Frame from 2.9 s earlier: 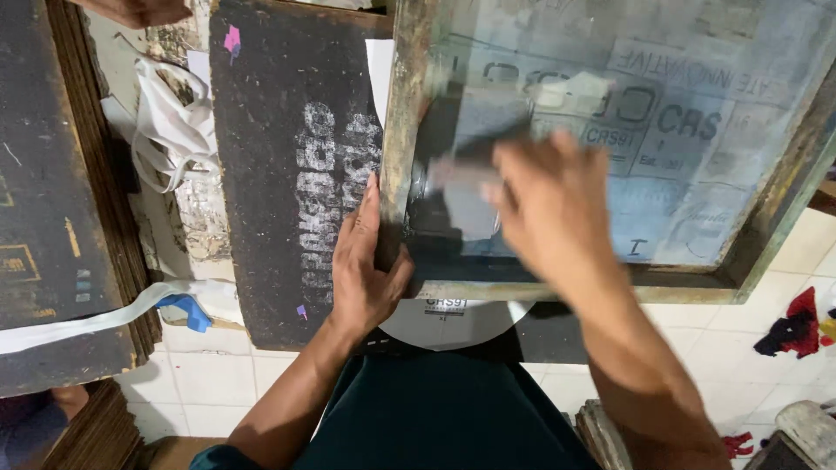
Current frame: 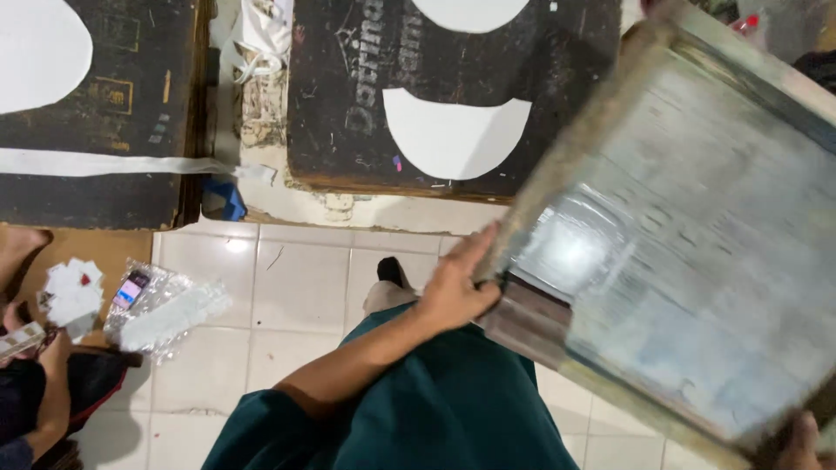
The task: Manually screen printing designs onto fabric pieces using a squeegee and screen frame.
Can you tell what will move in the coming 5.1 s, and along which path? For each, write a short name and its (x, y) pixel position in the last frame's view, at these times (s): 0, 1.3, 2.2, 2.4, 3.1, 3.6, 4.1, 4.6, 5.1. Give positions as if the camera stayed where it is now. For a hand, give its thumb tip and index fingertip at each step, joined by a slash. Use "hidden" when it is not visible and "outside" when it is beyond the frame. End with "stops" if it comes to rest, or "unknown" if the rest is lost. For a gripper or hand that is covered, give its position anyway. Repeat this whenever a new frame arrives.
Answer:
wooden screen printing frame: (699, 248) (558, 113) (552, 97) (551, 96) (547, 94) (545, 98) (551, 101) (553, 92) (555, 91)
small brown squeegee: (529, 321) (529, 321) (441, 206) (446, 185) (451, 99) (450, 94) (454, 163) (460, 95) (447, 275)
left hand: (496, 286)/(501, 224) (406, 205)/(386, 161) (401, 201)/(396, 154) (403, 202)/(396, 156) (400, 205)/(396, 159) (400, 205)/(395, 159) (403, 205)/(398, 161) (405, 204)/(397, 153) (409, 202)/(382, 157)
right hand: (831, 407)/(828, 425) (674, 199)/(676, 206) (447, 229)/(445, 204) (459, 200)/(448, 177) (464, 123)/(456, 101) (464, 121)/(456, 99) (464, 179)/(458, 157) (462, 119)/(464, 103) (546, 227)/(563, 161)

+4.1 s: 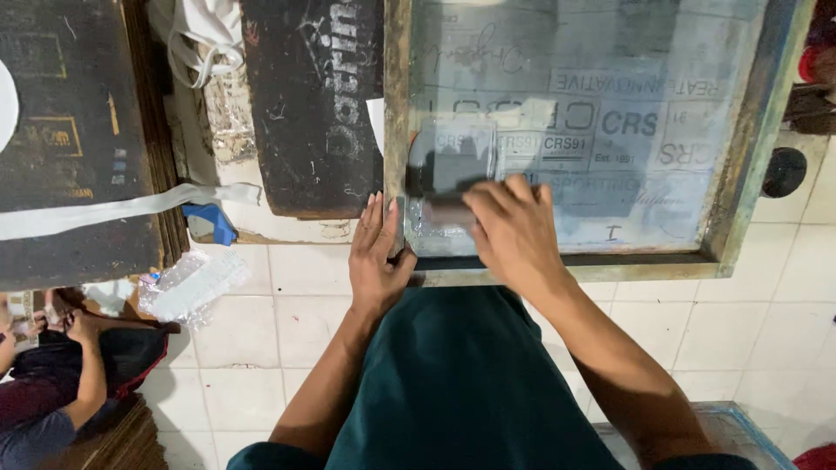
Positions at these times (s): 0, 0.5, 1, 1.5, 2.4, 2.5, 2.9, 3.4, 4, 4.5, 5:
wooden screen printing frame: (588, 117) (591, 117) (594, 117) (652, 99) outside outside outside outside outside outside outside
small brown squeegee: (462, 210) (465, 131) (462, 225) (462, 225) (462, 225) (462, 225) (462, 225) (472, 173) (505, 67) (499, 101) (487, 121)
left hand: (406, 244)/(397, 200) (407, 253)/(394, 206) (412, 257)/(377, 202) (457, 236)/(428, 178) (402, 36)/outside (402, 31)/outside (403, 30)/outside (401, 19)/outside stops
right hand: (475, 226)/(468, 203) (471, 147)/(474, 124) (570, 263)/(597, 193) (762, 206)/(757, 211) (787, 18)/(821, 51) (786, 16)/(823, 46) (768, 18)/(802, 44) (468, 35)/(462, 10) outside outside outside

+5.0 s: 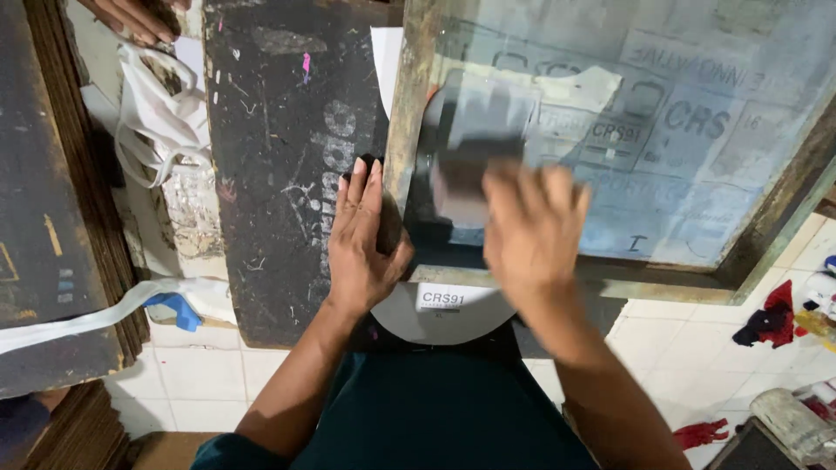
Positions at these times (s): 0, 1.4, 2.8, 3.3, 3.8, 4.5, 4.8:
wooden screen printing frame: (624, 111) (612, 112) outside outside outside (574, 321) (571, 315)
small brown squeegee: (474, 187) (522, 379) stops
left hand: (401, 226)/(378, 170) (400, 239)/(375, 193) outside outside outside (383, 420)/(366, 388) (383, 413)/(364, 379)
right hand: (502, 199)/(484, 179) (772, 212)/(782, 225) unknown

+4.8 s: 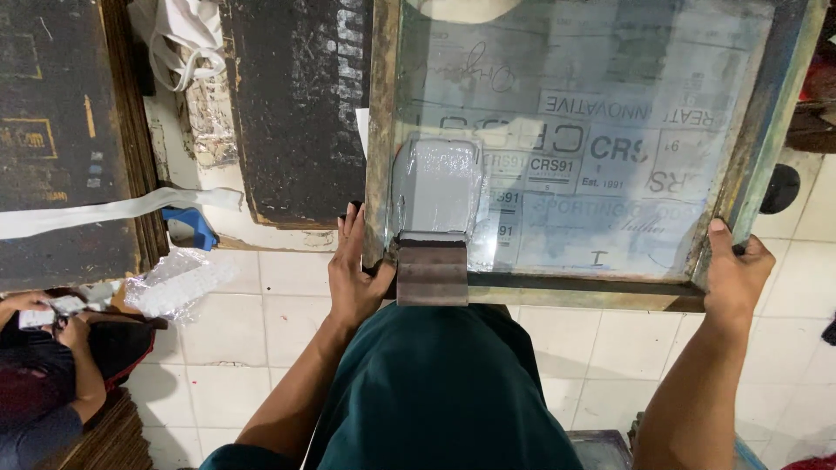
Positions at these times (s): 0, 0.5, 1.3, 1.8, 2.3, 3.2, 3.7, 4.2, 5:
wooden screen printing frame: (577, 141) (575, 137) (568, 144) (571, 136) (572, 138) (570, 142) (569, 141) (600, 132) (673, 14)
small brown squeegee: (432, 272) (432, 272) (440, 169) (440, 167) (442, 146) (436, 165) (433, 279) (463, 286) (463, 286)
left hand: (386, 258)/(363, 207) (386, 256)/(360, 207) (383, 256)/(369, 208) (384, 254)/(372, 206) (385, 253)/(373, 205) (383, 261)/(369, 211) (391, 265)/(353, 212) (419, 274)/(382, 212) (440, 116)/(421, 37)
right hand: (718, 222)/(719, 228) (710, 219)/(715, 235) (463, 188)/(457, 168) (465, 186)/(455, 164) (466, 166)/(456, 141) (462, 182)/(462, 157) (444, 321)/(438, 275) (717, 235)/(715, 233) (829, 178)/outside

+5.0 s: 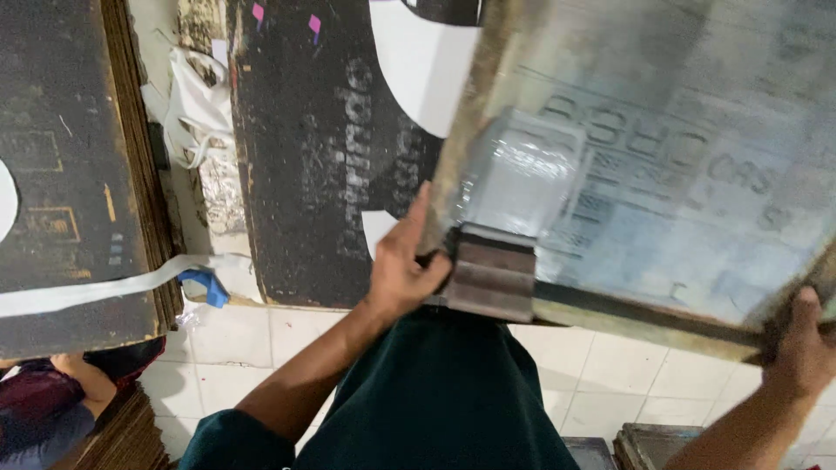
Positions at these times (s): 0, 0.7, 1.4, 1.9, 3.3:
wooden screen printing frame: (666, 150) (594, 59) (592, 33) (578, 25) (591, 24)
small brown squeegee: (492, 274) (492, 274) (448, 182) (455, 60) (460, 175)
left hand: (438, 253)/(422, 189) (393, 173)/(365, 118) (397, 169)/(371, 113) (393, 168)/(366, 111) (395, 168)/(366, 108)
right hand: (806, 293)/(813, 294) (766, 175)/(793, 217) (453, 214)/(446, 179) (484, 79)/(470, 48) (487, 175)/(474, 151)

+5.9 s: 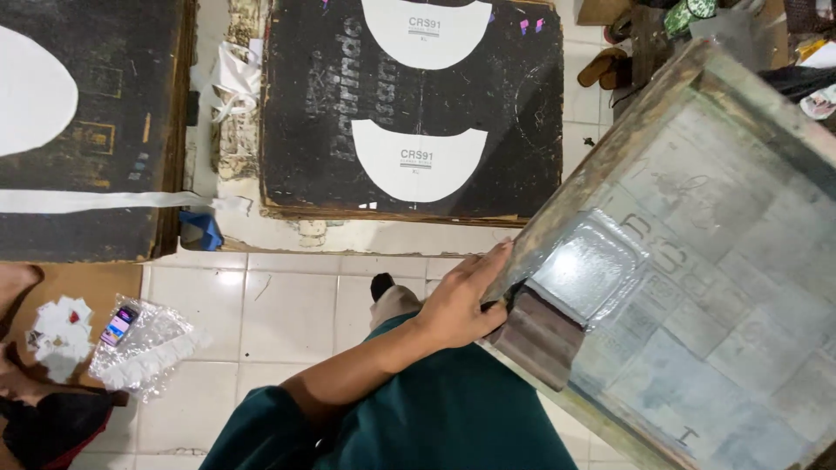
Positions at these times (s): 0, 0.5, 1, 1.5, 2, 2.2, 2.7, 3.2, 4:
wooden screen printing frame: (718, 287) (638, 244) (614, 192) (512, 139) (511, 136) (510, 137) (506, 138) (504, 121) (497, 119)
small brown squeegee: (538, 337) (538, 337) (538, 337) (538, 337) (538, 337) (538, 337) (538, 337) (538, 337) (429, 176)
left hand: (498, 304)/(509, 242) (454, 288)/(466, 220) (426, 242)/(428, 182) (369, 232)/(348, 188) (368, 228)/(350, 181) (369, 234)/(351, 185) (370, 231)/(350, 186) stops

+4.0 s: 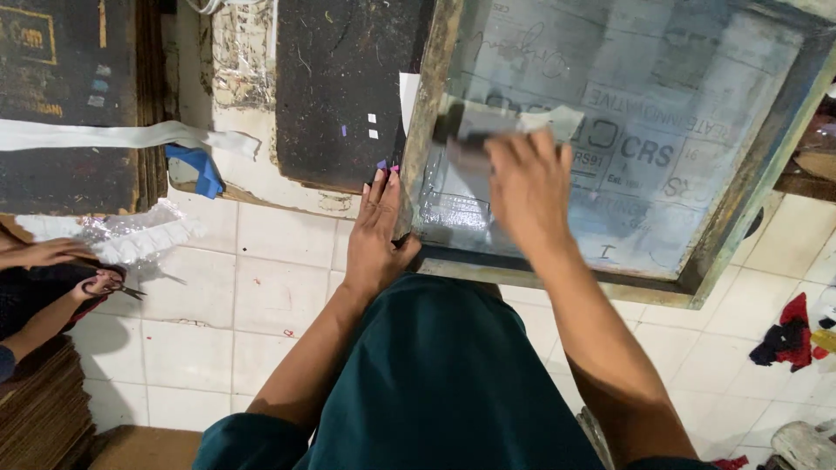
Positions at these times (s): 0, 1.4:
small brown squeegee: (486, 149) (483, 212)
right hand: (494, 175)/(487, 150) (490, 232)/(485, 208)

